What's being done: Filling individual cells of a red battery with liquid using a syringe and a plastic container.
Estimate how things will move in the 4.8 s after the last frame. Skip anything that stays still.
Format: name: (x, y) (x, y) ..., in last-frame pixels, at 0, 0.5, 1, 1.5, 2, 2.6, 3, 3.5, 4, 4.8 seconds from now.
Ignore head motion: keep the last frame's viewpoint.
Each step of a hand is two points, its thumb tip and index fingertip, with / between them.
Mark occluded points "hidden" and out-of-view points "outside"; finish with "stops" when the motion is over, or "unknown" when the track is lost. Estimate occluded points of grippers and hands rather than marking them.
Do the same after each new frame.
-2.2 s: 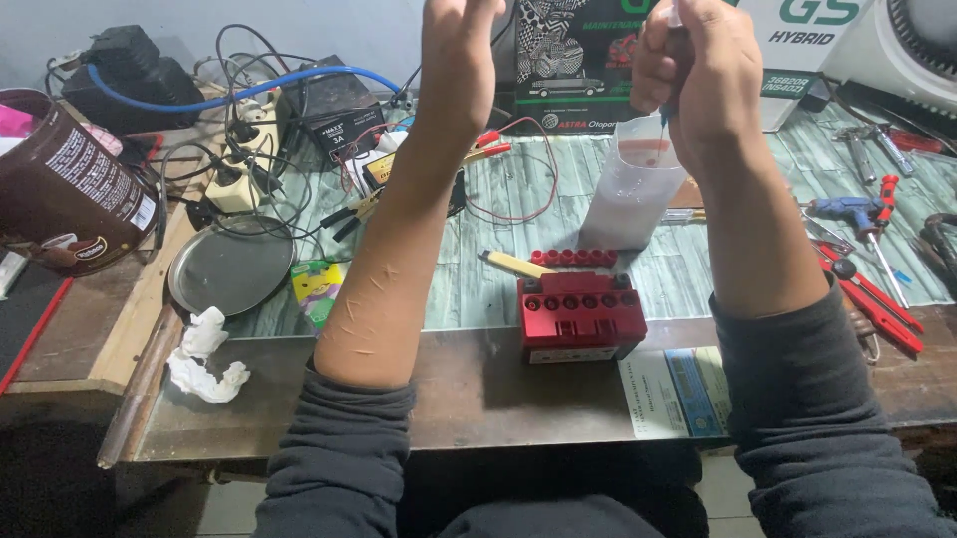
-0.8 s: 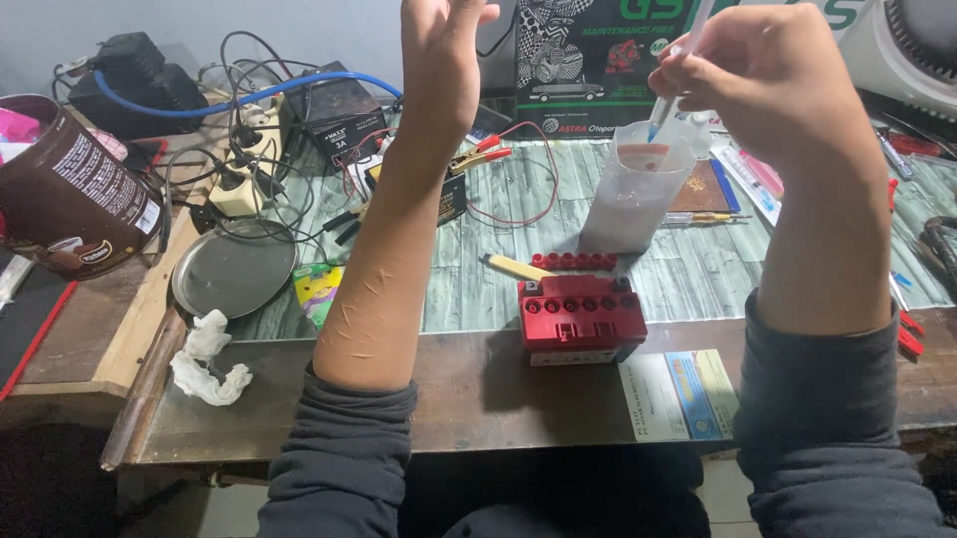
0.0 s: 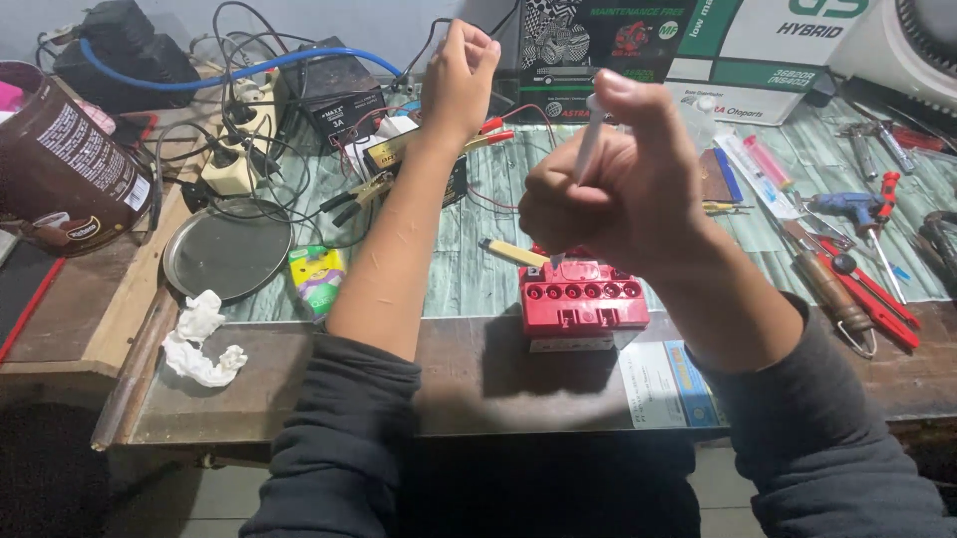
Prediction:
clear plastic syringe with blue needle hub: (580, 176) (542, 202) (538, 201) (531, 209) (530, 211) (531, 214) (531, 217) (531, 223) (531, 225) (558, 191)
left hand: (491, 46)/(486, 52) (494, 63)/(489, 74) (495, 65)/(491, 78) stops
right hand: (607, 85)/(614, 196) (548, 133)/(569, 215) (544, 140)/(565, 218) (529, 154)/(553, 220) (524, 170)/(550, 220) (520, 184)/(552, 221) (517, 191)/(545, 221) (513, 201)/(536, 220) (510, 207)/(531, 220) (508, 222)/(515, 222)

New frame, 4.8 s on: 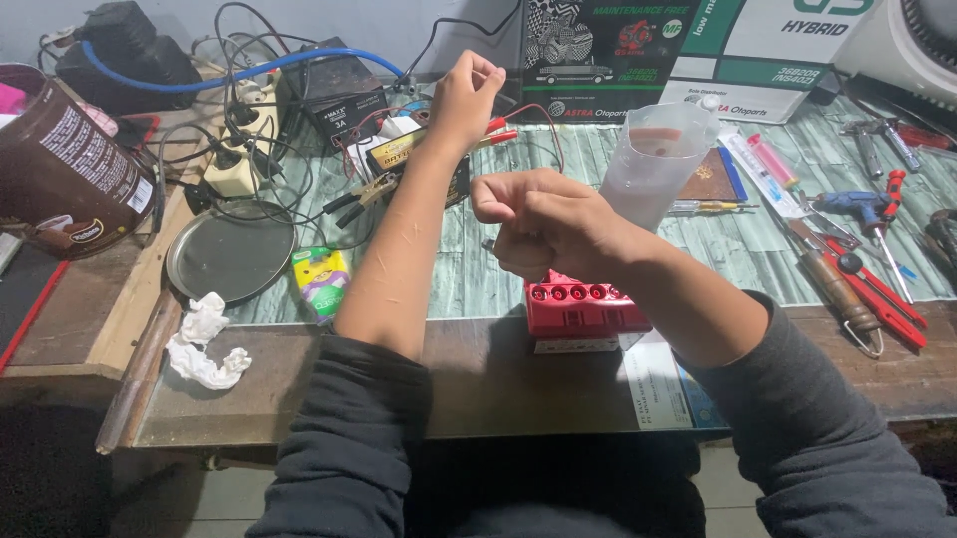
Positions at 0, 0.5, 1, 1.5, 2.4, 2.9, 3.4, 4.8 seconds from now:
clear plastic syringe with blue needle hub: (560, 192) (580, 167) (751, 42) (751, 38) (773, 42) (760, 57) (777, 24) hidden
left hand: (498, 70)/(495, 82) (497, 70)/(496, 81) (572, 54)/(571, 60) (613, 4)/outside outside unknown
right hand: (510, 223)/(516, 224) (602, 117)/(586, 134) outside (740, 1)/(720, 1) (772, 14)/(741, 19) (754, 24)/(723, 34) outside (685, 109)/(745, 123)

